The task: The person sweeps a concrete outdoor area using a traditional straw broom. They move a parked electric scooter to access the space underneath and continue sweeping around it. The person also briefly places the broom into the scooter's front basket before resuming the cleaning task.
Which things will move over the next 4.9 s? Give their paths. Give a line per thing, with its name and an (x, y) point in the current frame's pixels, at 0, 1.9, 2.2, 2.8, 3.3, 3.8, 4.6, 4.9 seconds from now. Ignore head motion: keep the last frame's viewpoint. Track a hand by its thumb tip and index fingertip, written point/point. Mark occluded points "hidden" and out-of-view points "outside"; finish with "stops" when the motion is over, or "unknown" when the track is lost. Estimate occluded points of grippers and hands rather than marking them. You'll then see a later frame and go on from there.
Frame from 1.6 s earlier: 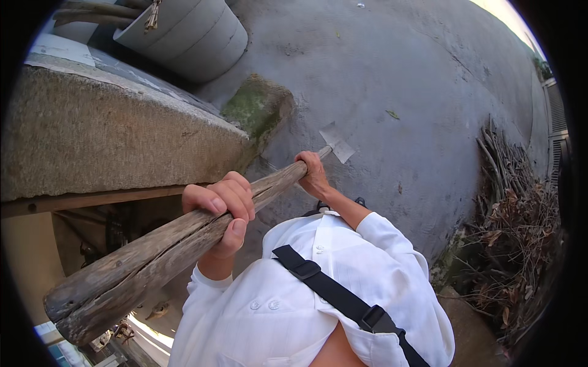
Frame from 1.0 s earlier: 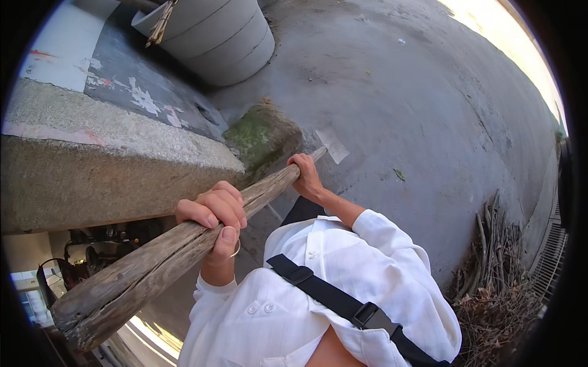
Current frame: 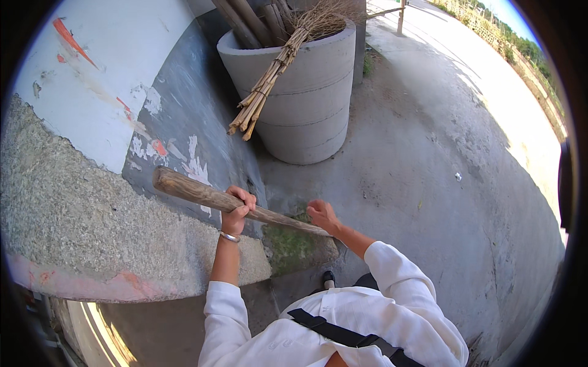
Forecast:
shovel with long wooden handle: (262, 215) (284, 235) stops
large bundled bamboo twig broom: (289, 50) (370, 112) (372, 147) (393, 258) (387, 285) (423, 245) (447, 240) (449, 254)
left hand: (248, 207)/(242, 197) (394, 205)/(392, 200) (381, 262)/(373, 248) (300, 359)/(300, 358) outside outside/(384, 364) (389, 360)/(393, 357) outside
right hand: (309, 211)/(311, 206) (377, 92)/(357, 99) (366, 106)/(354, 118) (397, 223)/(388, 231) (361, 265)/(360, 269) (387, 231)/(386, 235) (418, 234)/(418, 237) (410, 258)/(410, 261)

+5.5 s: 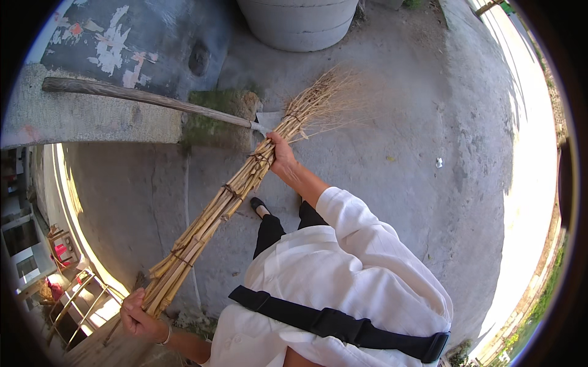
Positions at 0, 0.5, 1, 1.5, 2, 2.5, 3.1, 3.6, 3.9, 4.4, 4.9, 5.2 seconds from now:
large bundled bamboo twig broom: (254, 170) (291, 157) (327, 200) (286, 228) (283, 250) (202, 314) (194, 347) (165, 329) (144, 319) (124, 300) (107, 286) (100, 277)
left hand: (130, 300)/(141, 298) (186, 229)/(192, 237) (221, 225)/(223, 236) (156, 275)/(166, 284) (173, 290)/(172, 290) outside outside outside outside (109, 362)/(109, 361) (86, 342)/(85, 340) (73, 322)/(73, 321)
right hand: (271, 133)/(270, 138) (320, 112)/(319, 116) (353, 174)/(352, 177) (311, 197)/(309, 200) (314, 234)/(311, 236) (189, 312)/(191, 314) (175, 348)/(177, 350) (150, 331)/(152, 332) (127, 309)/(129, 311) (109, 287)/(112, 288) (93, 272)/(96, 274) (86, 255)/(88, 257)

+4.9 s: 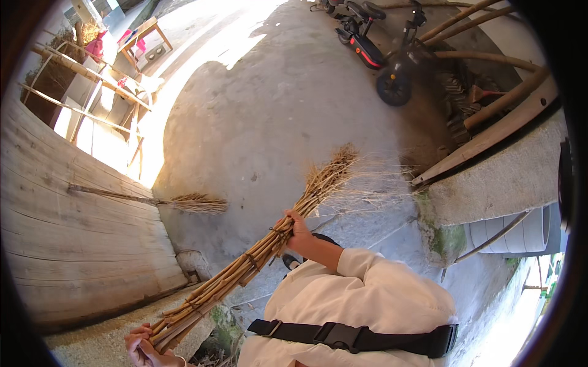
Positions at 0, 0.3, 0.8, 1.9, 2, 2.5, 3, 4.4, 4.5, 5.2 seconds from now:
large bundled bamboo twig broom: (274, 243) (256, 195) (225, 83) (100, 82) (96, 87) (98, 104) (140, 149) stops
small straw broom with wooden handle: (154, 201) (154, 201) (154, 201) (154, 201) (154, 201) (154, 201) (152, 204) (171, 126) (190, 105) (297, 55)
left hand: (140, 339)/(142, 336) (126, 249)/(127, 246) (120, 87)/(103, 84) (81, 84)/(80, 84) (73, 89)/(73, 89) (76, 104)/(76, 109) (113, 185)/(109, 184) (143, 93)/(141, 89) (170, 72)/(169, 65) (284, 22)/(284, 23)
right hand: (289, 208)/(288, 215) (299, 167)/(298, 174) (257, 87)/(253, 93) (197, 85)/(194, 93) (230, 88)/(228, 95) (218, 92)/(217, 98) (232, 94)/(233, 99) (330, 111)/(328, 113) (329, 109)/(326, 111) (314, 27)/(309, 32)

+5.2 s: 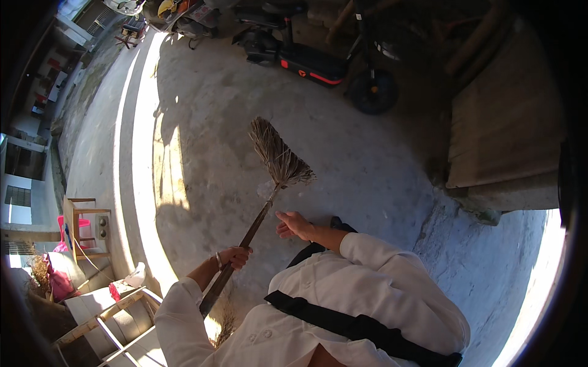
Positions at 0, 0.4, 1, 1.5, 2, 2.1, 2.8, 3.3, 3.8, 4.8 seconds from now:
small straw broom with wooden handle: (265, 209) (297, 174) (300, 125) (240, 115) (233, 82) (233, 78) (224, 14) (203, 17) (174, 15) (167, 17)
left hand: (248, 253)/(249, 253) (283, 199)/(282, 199) (274, 131)/(291, 127) (234, 129)/(248, 126) (201, 100)/(216, 93) (196, 95)/(212, 88) (194, 44)/(210, 40) (172, 39)/(189, 37) (153, 32)/(168, 27) (153, 13)/(156, 12)
right hand: (279, 213)/(278, 220) (292, 172)/(294, 173) (297, 150)/(295, 151) (237, 157)/(237, 156) (231, 108)/(231, 113) (235, 99)/(235, 108) (298, 74)/(295, 78) (328, 40)/(327, 42) (318, 60)/(316, 60) (250, 12)/(250, 13)

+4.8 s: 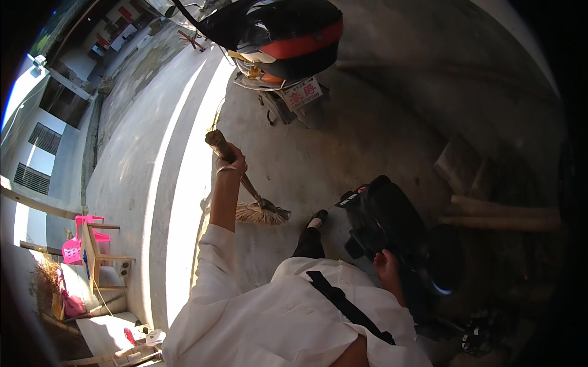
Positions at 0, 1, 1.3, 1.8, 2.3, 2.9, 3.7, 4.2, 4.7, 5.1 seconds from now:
small straw broom with wooden handle: (250, 188) (265, 148) (267, 143) (269, 144) (269, 148) (282, 146) (273, 148) stops
left hand: (221, 149)/(227, 147) (250, 87)/(264, 96) (257, 82)/(258, 98) (263, 85)/(266, 91) (269, 104)/(268, 104) (287, 95)/(273, 90) (283, 165)/(276, 154) (354, 164)/(357, 160) (421, 150)/(423, 152) (453, 174)/(455, 177)
right hand: (386, 251)/(384, 251) (360, 227)/(357, 227) (368, 224)/(365, 223) (361, 217)/(358, 218) (361, 221)/(358, 222) (363, 224)/(360, 225) (400, 232)/(411, 228) (393, 231)/(404, 232) (392, 220)/(400, 234) (392, 215)/(402, 232)

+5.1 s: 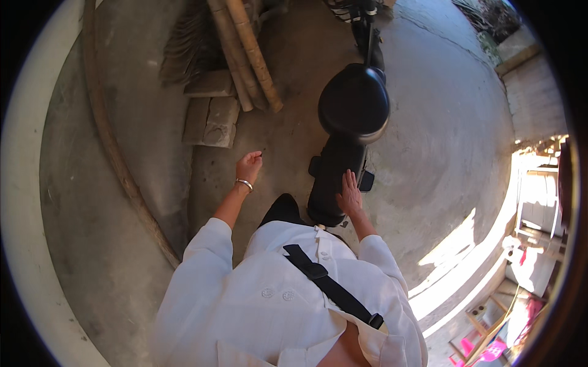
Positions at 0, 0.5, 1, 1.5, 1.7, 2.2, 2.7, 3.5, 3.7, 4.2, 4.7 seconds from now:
left hand: (259, 156)/(259, 151) (269, 12)/(266, 7) outside outside outside outside outside outside outside outside outside
right hand: (339, 193)/(347, 173) (332, 189)/(348, 178) (314, 203)/(335, 214) (317, 199)/(334, 216) (319, 194)/(334, 213) (323, 190)/(338, 214) (329, 196)/(344, 218) stops

